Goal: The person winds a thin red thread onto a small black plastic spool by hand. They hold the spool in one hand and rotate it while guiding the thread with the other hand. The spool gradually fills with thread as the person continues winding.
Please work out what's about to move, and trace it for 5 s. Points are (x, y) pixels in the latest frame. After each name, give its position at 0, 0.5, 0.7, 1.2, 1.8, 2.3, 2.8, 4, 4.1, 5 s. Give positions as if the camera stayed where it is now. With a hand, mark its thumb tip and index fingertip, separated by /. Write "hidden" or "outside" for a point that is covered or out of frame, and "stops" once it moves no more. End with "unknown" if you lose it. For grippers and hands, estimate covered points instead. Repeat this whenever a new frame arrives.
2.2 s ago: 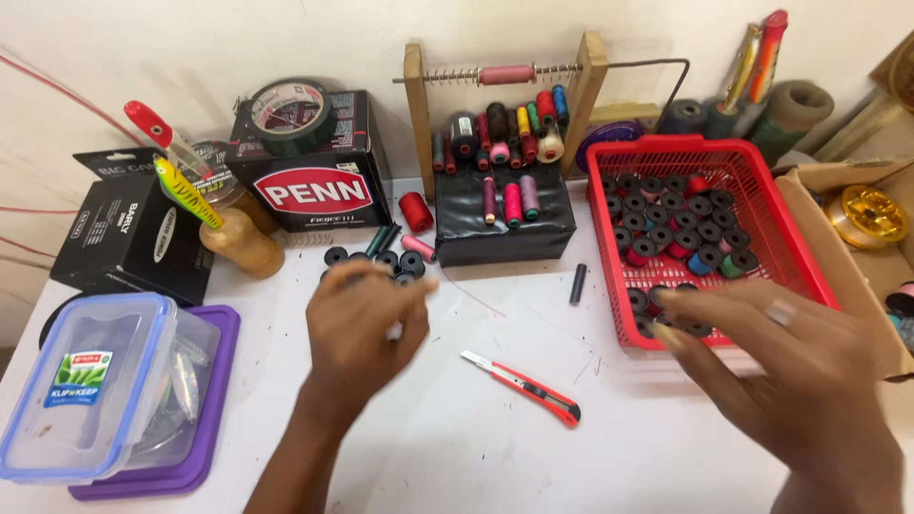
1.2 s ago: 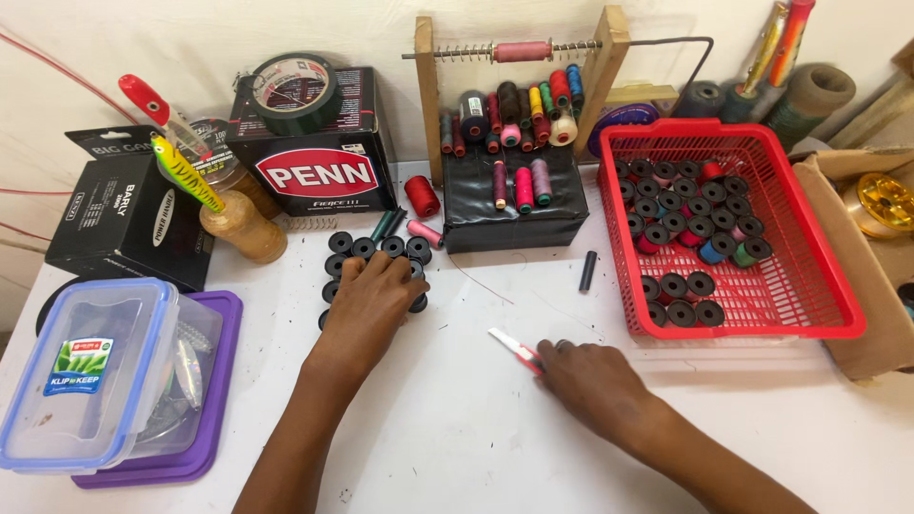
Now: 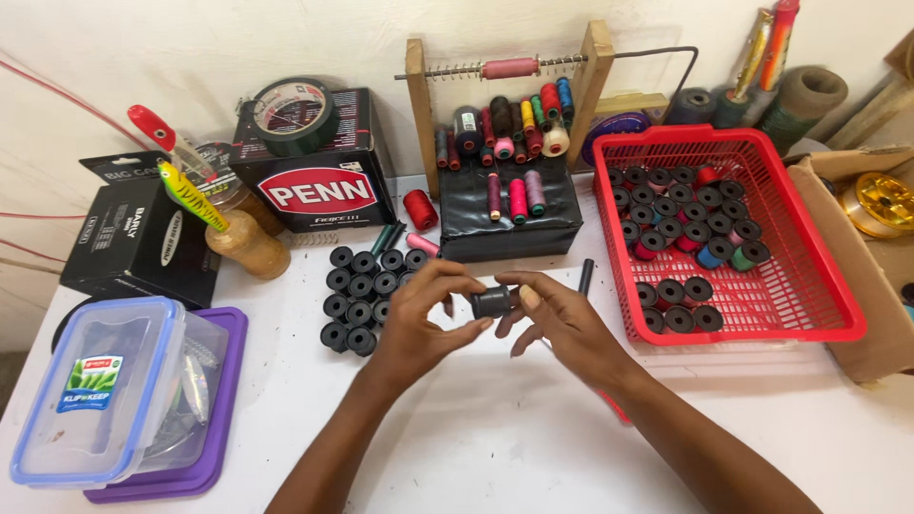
small black plastic spool: (491, 301) (529, 297) (526, 297) (402, 311) (309, 320) stops
small black plastic spool: (361, 341) (361, 341) (361, 341) (361, 341) (361, 341) (421, 320) (518, 272) (469, 243) (471, 246) (526, 293)
thin pinkish-red thread: hidden hidden hidden hidden hidden hidden hidden (497, 254) (502, 250) (522, 254)
left hand: (491, 321)/(483, 289) (528, 314)/(525, 282) (525, 317)/(522, 279) (404, 330)/(416, 295) (320, 333)/(315, 303) (302, 330)/(296, 296) (518, 289)/(519, 253) (470, 254)/(458, 226) (471, 258)/(458, 231) (528, 308)/(519, 277)
right hand: (524, 289)/(496, 276) (540, 307)/(529, 281) (540, 309)/(531, 280) (498, 338)/(483, 299) (381, 361)/(371, 348) (443, 334)/(431, 304) (534, 289)/(530, 252) (505, 256)/(515, 252) (514, 254)/(513, 249) (533, 322)/(529, 314)

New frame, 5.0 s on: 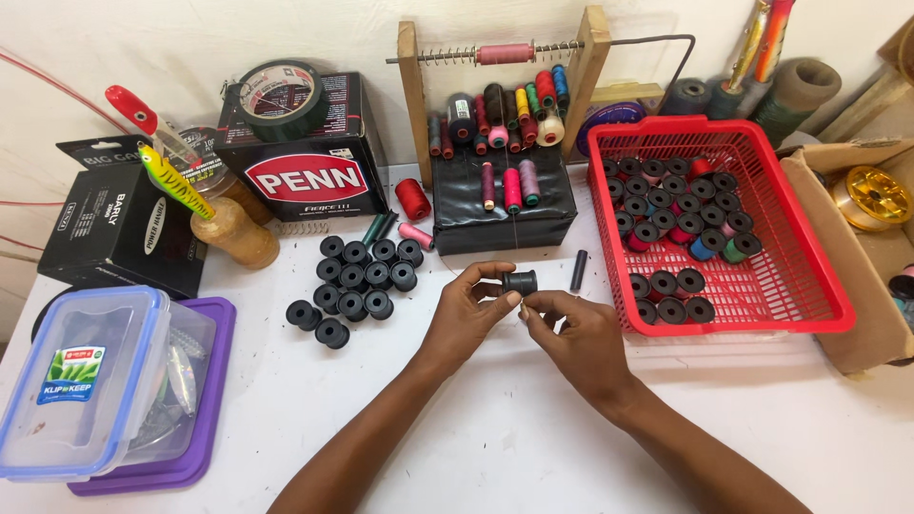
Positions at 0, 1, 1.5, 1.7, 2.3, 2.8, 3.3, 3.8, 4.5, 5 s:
small black plastic spool: (520, 283) (508, 308) (499, 322) (499, 321) (512, 335) (508, 332) (500, 319) (505, 322) (512, 326) (513, 333)
thin pinkish-red thread: (516, 243) (505, 250) (503, 251) (503, 250) (508, 247) (510, 246) (495, 250) (495, 250) (499, 252) (503, 252)
left hand: (522, 298)/(512, 267) (509, 327)/(502, 296) (500, 346)/(492, 313) (500, 342)/(492, 307) (514, 360)/(507, 320) (509, 354)/(499, 315) (503, 341)/(493, 303) (510, 345)/(496, 305) (503, 339)/(496, 302) (509, 349)/(501, 309)
right hand: (526, 311)/(522, 303) (527, 320)/(516, 294) (511, 311)/(496, 284) (515, 307)/(503, 278) (525, 292)/(506, 270) (528, 289)/(505, 275) (542, 292)/(520, 267) (513, 342)/(506, 306) (518, 346)/(512, 310) (524, 348)/(524, 289)

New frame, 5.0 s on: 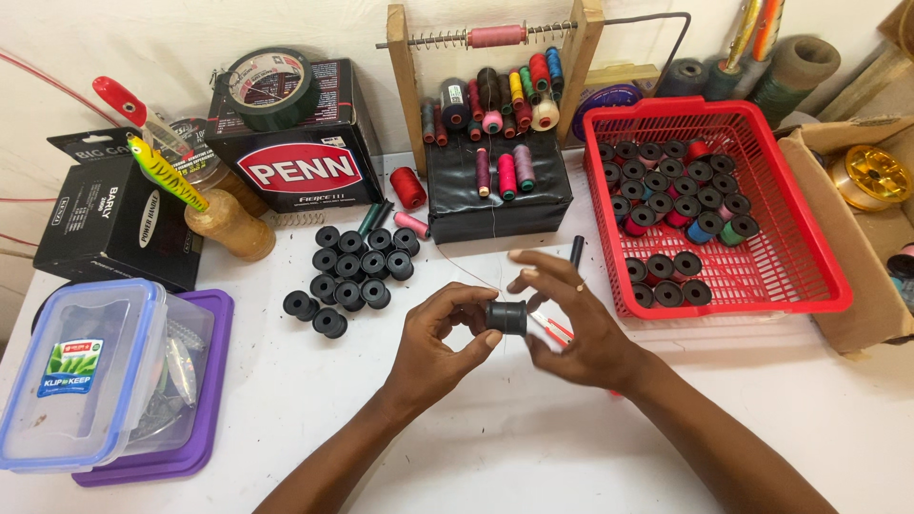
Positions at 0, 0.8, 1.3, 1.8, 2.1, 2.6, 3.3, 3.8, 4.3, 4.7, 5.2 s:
small black plastic spool: (507, 317) (513, 325) (505, 312) (507, 313) (508, 313) (503, 318) (504, 325) (513, 333) (516, 353) (517, 342) (515, 323)
left hand: (503, 333)/(495, 294) (507, 345)/(500, 303) (499, 333)/(493, 294) (497, 326)/(500, 300) (503, 331)/(490, 294) (506, 337)/(488, 305) (499, 336)/(492, 305) (508, 348)/(460, 272) (515, 367)/(464, 275) (514, 360)/(474, 280) (513, 351)/(482, 306)
right hand: (518, 333)/(516, 273) (513, 300)/(500, 294) (537, 325)/(511, 280) (525, 330)/(512, 290) (524, 329)/(512, 288) (513, 337)/(504, 303) (514, 347)/(504, 311) (561, 346)/(508, 303) (547, 344)/(506, 355) (594, 343)/(482, 306) (537, 311)/(525, 305)

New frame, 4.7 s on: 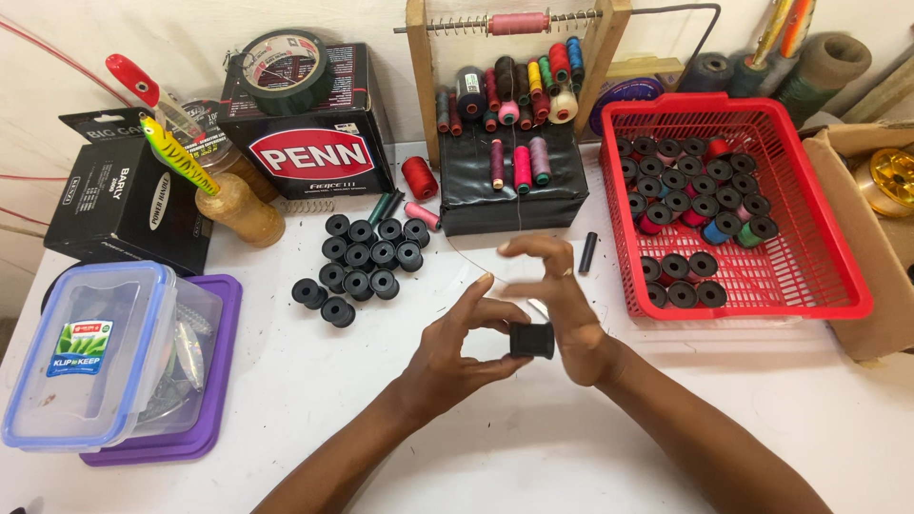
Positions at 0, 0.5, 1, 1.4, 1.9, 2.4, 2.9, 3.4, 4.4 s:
red utility knife: (541, 308) (541, 308) (541, 308) (541, 308) (623, 347) (621, 329) stops
small black plastic spool: (531, 340) (528, 320) (533, 330) (534, 334) (533, 332) (535, 327) (534, 319) (535, 323) (538, 314)
left hand: (527, 357)/(490, 274) (526, 348)/(498, 301) (522, 345)/(513, 334) (524, 346)/(520, 333) (522, 350)/(512, 341) (525, 345)/(515, 337) (522, 333)/(518, 326) stops
right hand: (614, 344)/(498, 301) (551, 309)/(539, 302) (550, 337)/(546, 322) (540, 347)/(545, 323) (576, 301)/(568, 292) (552, 334)/(553, 313) (545, 340)/(551, 323) (542, 343)/(549, 323) (557, 321)/(549, 297)

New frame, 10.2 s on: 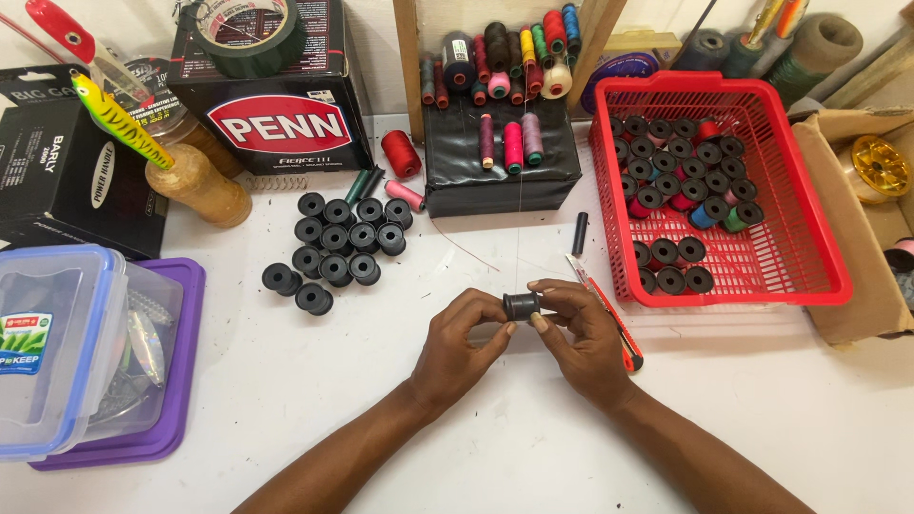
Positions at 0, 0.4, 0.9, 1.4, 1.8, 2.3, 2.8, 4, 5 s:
right hand: (538, 319)/(545, 297) (539, 320)/(547, 298) (533, 325)/(543, 298) (538, 314)/(533, 295) (535, 320)/(533, 298) (531, 324)/(534, 301) (530, 324)/(536, 303) (531, 325)/(537, 300) (536, 312)/(521, 301)

